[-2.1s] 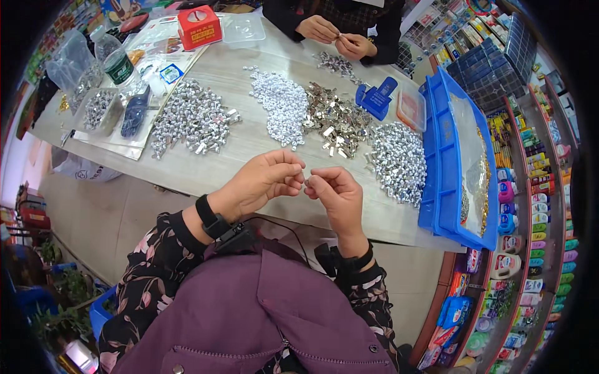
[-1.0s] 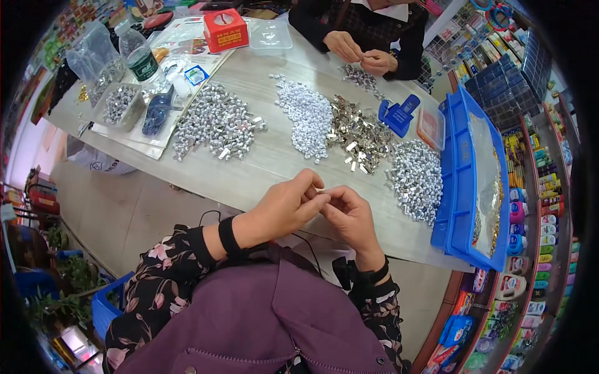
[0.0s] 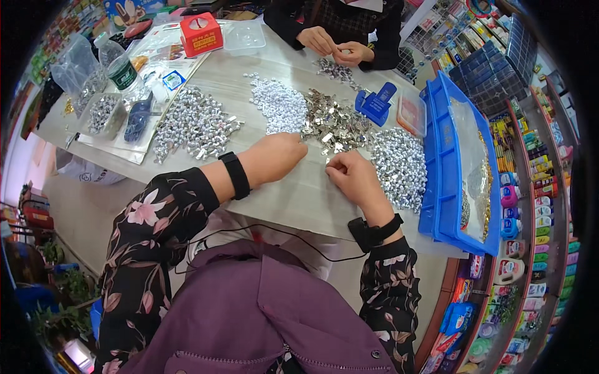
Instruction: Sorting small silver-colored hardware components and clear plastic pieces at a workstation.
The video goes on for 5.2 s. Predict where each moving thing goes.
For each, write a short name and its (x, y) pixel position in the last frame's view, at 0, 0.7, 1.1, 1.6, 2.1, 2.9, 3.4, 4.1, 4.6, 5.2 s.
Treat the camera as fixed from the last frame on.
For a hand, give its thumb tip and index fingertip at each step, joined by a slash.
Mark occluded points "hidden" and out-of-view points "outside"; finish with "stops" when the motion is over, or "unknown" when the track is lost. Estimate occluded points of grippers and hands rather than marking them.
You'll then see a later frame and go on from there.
small silver metal clip: (328, 162) (304, 184) (303, 183) (298, 187) (232, 126) hidden hidden hidden hidden hidden
small silver metal clip: hidden hidden hidden hidden (327, 154) (327, 165) (298, 176) (296, 183) (295, 180) (231, 118)
left hand: (291, 160)/(294, 155) (300, 171)/(301, 175) (294, 174)/(298, 177) (300, 191)/(295, 187) (240, 133)/(235, 128) (286, 162)/(286, 161) (288, 166)/(294, 168) (291, 176)/(294, 177) (297, 184)/(291, 179) (263, 142)/(258, 137)
right hand: (331, 169)/(335, 165) (311, 192)/(310, 187) (309, 194)/(309, 188) (302, 195)/(301, 190) (326, 162)/(328, 152) (329, 166)/(335, 161) (306, 179)/(305, 173) (302, 190)/(304, 185) (295, 190)/(296, 182) (340, 165)/(343, 154)

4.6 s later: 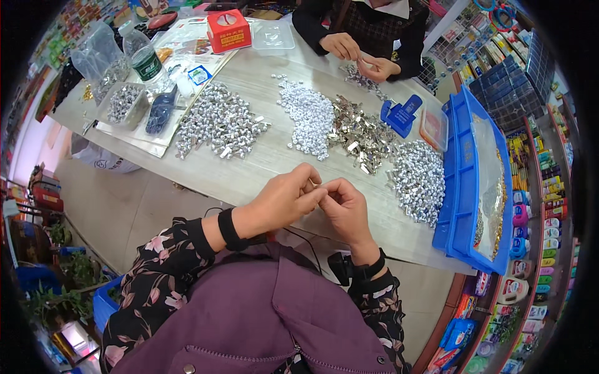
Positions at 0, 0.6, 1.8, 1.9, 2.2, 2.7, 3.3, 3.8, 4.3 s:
small silver metal clip: (318, 186) (257, 119) (257, 119) (257, 119) (257, 119) hidden hidden hidden hidden
small silver metal clip: hidden (361, 167) (335, 189) (330, 190) (320, 197) (321, 197) (316, 195) hidden hidden
left hand: (320, 191)/(314, 184) (287, 145)/(283, 139) (314, 181)/(315, 182) (316, 183)/(317, 184) (314, 183)/(315, 186) (320, 193)/(319, 192) (323, 202)/(315, 190) (281, 145)/(277, 136) (293, 150)/(293, 145)
right hand: (317, 196)/(318, 188) (362, 174)/(365, 163) (343, 187)/(346, 185) (337, 193)/(340, 191) (327, 204)/(326, 199) (324, 206)/(325, 195) (318, 202)/(320, 199) (360, 186)/(365, 172) (362, 178)/(368, 172)

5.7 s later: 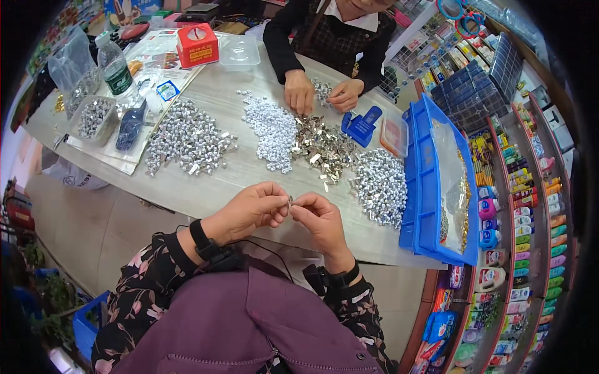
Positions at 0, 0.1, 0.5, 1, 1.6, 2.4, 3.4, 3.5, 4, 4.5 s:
small silver metal clip: (326, 187) (326, 187) (326, 187) (326, 187) (327, 187) (321, 189) (283, 205) (284, 206) (287, 207) hidden
left hand: (283, 197)/(285, 200) (284, 196)/(286, 200) (284, 199)/(285, 201) (288, 213)/(283, 205) (266, 170)/(264, 163) (277, 177)/(275, 175) (276, 200)/(281, 201) (276, 198)/(280, 200) (288, 216)/(283, 207) (244, 160)/(243, 150)
right hand: (294, 212)/(293, 206) (297, 213)/(296, 206) (293, 215)/(295, 210) (289, 217)/(290, 210) (324, 193)/(329, 186) (318, 193)/(322, 188) (286, 218)/(287, 209) (290, 216)/(291, 208) (287, 218)/(288, 211) (333, 192)/(334, 181)

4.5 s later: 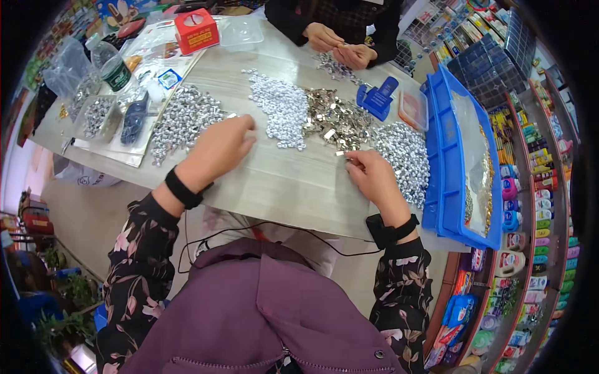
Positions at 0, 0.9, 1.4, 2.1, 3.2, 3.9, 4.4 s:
small silver metal clip: (341, 153) (341, 153) (340, 153) (284, 174) (287, 177) stops
left hand: (252, 139)/(250, 129) (282, 170)/(283, 164) (281, 174)/(286, 174) (279, 171)/(284, 171) (285, 183)/(282, 176) stops
right hand: (350, 168)/(351, 156) (351, 167)/(356, 163) (343, 163)/(348, 159) (289, 185)/(288, 180) (289, 183)/(288, 175) (287, 187)/(287, 178) (289, 189)/(290, 182)

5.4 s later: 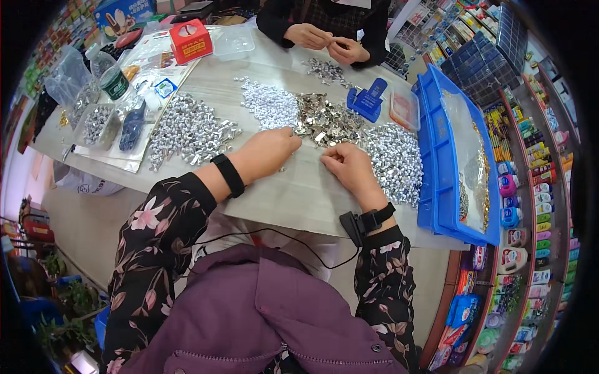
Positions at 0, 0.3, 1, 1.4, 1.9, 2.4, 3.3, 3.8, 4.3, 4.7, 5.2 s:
small silver metal clip: hidden hidden (304, 140) hidden hidden hidden hidden hidden (286, 155) hidden hidden
small white plastic piece: hidden hidden hidden hidden hidden (328, 211) (242, 87) (267, 117) (289, 145) hidden hidden
left hand: (289, 153)/(291, 148) (292, 155)/(292, 152) (282, 142)/(282, 139) (310, 196)/(322, 197) (310, 210)/(331, 207) (324, 209)/(340, 199) (234, 86)/(241, 76) (279, 124)/(291, 117) (281, 146)/(283, 141) (281, 129)/(282, 125) (283, 116)/(287, 114)
right hand: (325, 161)/(329, 156) (325, 159)/(327, 157) (308, 142)/(308, 138) (353, 109)/(348, 107) (344, 101)/(343, 100) (302, 123)/(308, 118) (242, 212)/(236, 197) (240, 216)/(236, 202) (301, 156)/(292, 150) (255, 196)/(258, 178) (263, 195)/(259, 176)

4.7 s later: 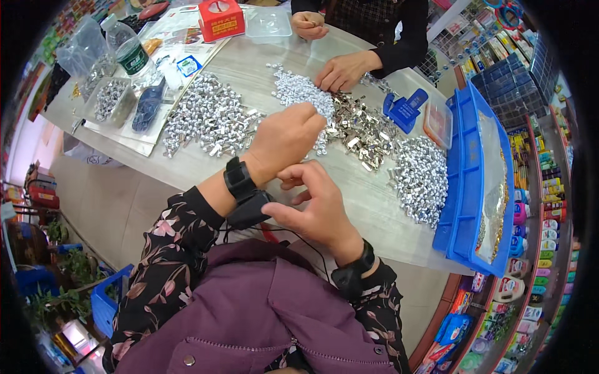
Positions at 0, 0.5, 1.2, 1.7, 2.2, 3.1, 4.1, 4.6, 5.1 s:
left hand: (313, 129)/(315, 124) (318, 117)/(322, 114) (343, 192)/(355, 182) (332, 232)/(362, 230) (319, 149)/(324, 147) (315, 138)/(324, 140) (317, 144)/(323, 146) stops
right hand: (276, 200)/(282, 181) (286, 202)/(285, 180) (347, 126)/(344, 118) (327, 129)/(320, 122) (337, 160)/(329, 151) (337, 158)/(338, 153) (329, 164)/(329, 157) (327, 161)/(328, 151) (324, 161)/(327, 159)

